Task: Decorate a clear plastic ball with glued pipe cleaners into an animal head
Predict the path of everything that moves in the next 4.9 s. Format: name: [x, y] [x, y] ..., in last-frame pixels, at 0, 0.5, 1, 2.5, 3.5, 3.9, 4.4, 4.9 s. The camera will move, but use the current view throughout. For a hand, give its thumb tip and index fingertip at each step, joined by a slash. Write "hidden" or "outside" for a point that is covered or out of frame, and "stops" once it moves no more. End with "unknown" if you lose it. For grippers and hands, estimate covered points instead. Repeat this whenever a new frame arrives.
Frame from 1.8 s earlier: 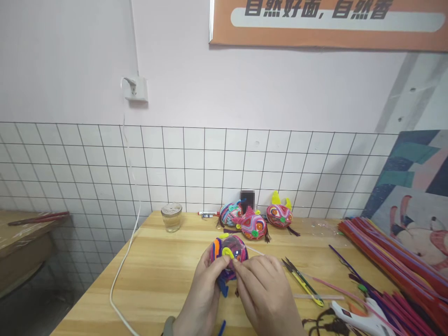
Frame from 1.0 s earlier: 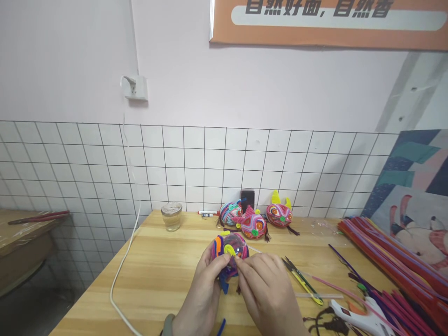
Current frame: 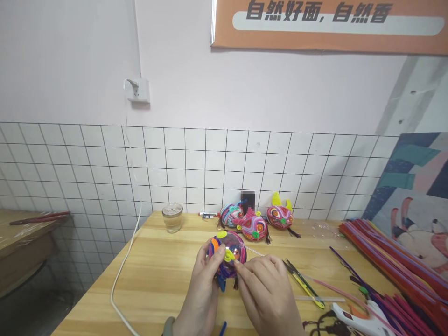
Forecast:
clear ball decorated with pipe cleaners: [227, 253] [228, 253] [229, 254] [232, 250] stops
yellow pipe cleaner: [231, 257] [231, 257] [231, 256] [238, 250] [236, 251] [241, 247] [245, 245] [261, 264]
left hand: [225, 244]/[224, 237] [225, 244]/[225, 242] [222, 242]/[226, 240] [235, 260]/[221, 236] [239, 260]/[228, 238] [237, 266]/[225, 234] [233, 279]/[220, 229] [231, 271]/[219, 235]
right hand: [244, 274]/[232, 268] [243, 273]/[232, 269] [242, 273]/[232, 269] [249, 264]/[239, 258] [245, 268]/[236, 266] [252, 260]/[243, 254] [255, 258]/[245, 252] [249, 258]/[247, 252]

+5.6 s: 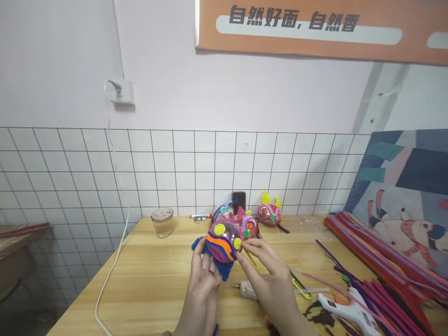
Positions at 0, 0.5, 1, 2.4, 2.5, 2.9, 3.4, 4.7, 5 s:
clear ball decorated with pipe cleaners: [223, 244] [229, 244] [236, 243] [218, 267] [214, 269] [213, 273] [213, 273] [214, 272] [213, 268]
yellow pipe cleaner: [252, 259] [243, 243] [249, 241] [229, 266] [222, 273] [218, 277] [219, 277] [218, 273] [218, 267]
left hand: [221, 272]/[203, 234] [227, 283]/[208, 241] [229, 269]/[212, 237] [206, 251]/[196, 219] [214, 267]/[204, 224] [220, 280]/[212, 232] [217, 279]/[213, 231] [220, 274]/[216, 235] [219, 271]/[215, 234]
right hand: [241, 256]/[238, 247] [235, 258]/[246, 241] [240, 256]/[250, 235] [227, 283]/[229, 256] [225, 288]/[223, 262] [222, 294]/[218, 269] [223, 295]/[219, 268] [218, 296]/[216, 268] [224, 290]/[219, 257]

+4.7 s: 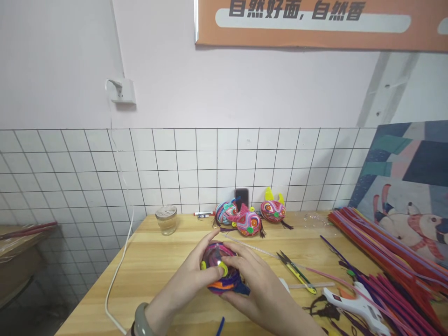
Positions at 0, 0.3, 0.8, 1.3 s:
clear ball decorated with pipe cleaners: [219, 267] [218, 264] [215, 260] [216, 254]
yellow pipe cleaner: [223, 268] [223, 263] [231, 240] [226, 225]
worn white hot glue gun: [283, 287] [283, 287] [283, 287] [280, 298]
left hand: [225, 269]/[220, 231] [224, 267]/[219, 230] [221, 259]/[215, 229] [216, 245]/[215, 227]
right hand: [224, 290]/[222, 264] [229, 285]/[224, 253] [263, 244]/[259, 223] [289, 301]/[297, 316]

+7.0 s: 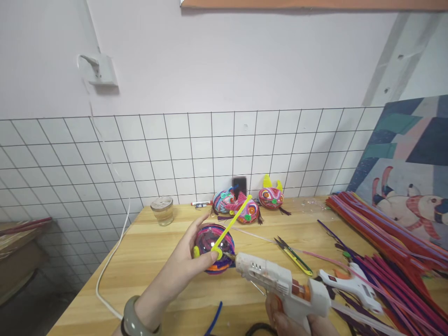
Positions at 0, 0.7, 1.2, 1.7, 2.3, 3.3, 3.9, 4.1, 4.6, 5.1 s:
clear ball decorated with pipe cleaners: [214, 248] [214, 248] [201, 237] [208, 251] [213, 257] [213, 251] [215, 249] stops
yellow pipe cleaner: [232, 223] [231, 222] [208, 209] [232, 229] [228, 256] stops
worn white hot glue gun: hidden hidden [278, 273] [284, 280] stops
left hand: [219, 248]/[208, 212] [218, 246]/[207, 210] [201, 228]/[191, 208] [214, 258]/[206, 214] [219, 264]/[212, 217] [222, 250]/[208, 214] [222, 247]/[207, 215] [221, 246]/[206, 215] [221, 244]/[205, 217] [221, 242]/[204, 218]

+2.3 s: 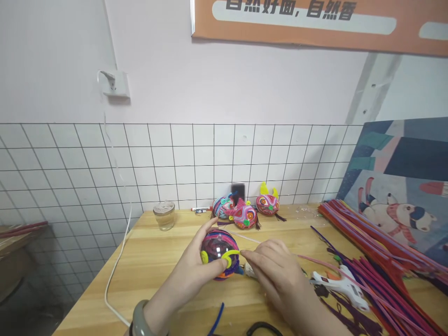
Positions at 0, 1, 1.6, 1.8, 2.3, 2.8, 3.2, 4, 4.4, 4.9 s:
clear ball decorated with pipe cleaners: [220, 254] [219, 249] [221, 248] [221, 247] [220, 246] [221, 245] [222, 245] [229, 246] [232, 251] [229, 259]
yellow pipe cleaner: [233, 253] [231, 252] [232, 252] [232, 251] [232, 251] [233, 251] [234, 255] [244, 282] [239, 248] [236, 254]
left hand: [226, 259]/[218, 219] [228, 247]/[213, 216] [228, 245]/[212, 217] [227, 244]/[212, 218] [227, 242]/[211, 219] [227, 241]/[210, 220] [229, 241]/[211, 222] [228, 239]/[219, 225] [223, 236]/[222, 234] [232, 241]/[231, 242]
right hand: [253, 262]/[241, 256] [246, 269]/[232, 261] [244, 268]/[233, 264] [244, 268]/[233, 261] [244, 270]/[231, 261] [242, 268]/[230, 257] [240, 271]/[230, 256] [244, 267]/[234, 252] [248, 266]/[235, 255] [248, 271]/[233, 257]

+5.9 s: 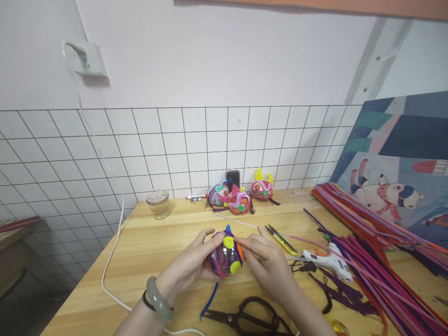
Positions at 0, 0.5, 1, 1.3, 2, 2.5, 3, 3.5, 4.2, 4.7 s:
clear ball decorated with pipe cleaners: [225, 254] [225, 259] [225, 258] [224, 257] [224, 256] [223, 256] [224, 252] [227, 246] [232, 243] [233, 244]
yellow pipe cleaner: [230, 243] [226, 249] [226, 249] [226, 249] [225, 249] [225, 249] [228, 247] [229, 240] [235, 234] [238, 229]
left hand: [224, 231]/[225, 232] [224, 239]/[225, 230] [223, 251]/[221, 231] [225, 257]/[223, 229] [227, 255]/[227, 233] [224, 260]/[228, 233] [212, 230]/[221, 232] [209, 226]/[217, 230] [218, 230]/[217, 238] [217, 232]/[213, 239]
right hand: [245, 247]/[230, 241] [243, 253]/[228, 248] [243, 254]/[228, 249] [243, 254]/[228, 249] [243, 254]/[227, 248] [243, 254]/[228, 249] [245, 252]/[230, 248] [234, 260]/[231, 236] [235, 259]/[238, 229] [235, 259]/[240, 228]

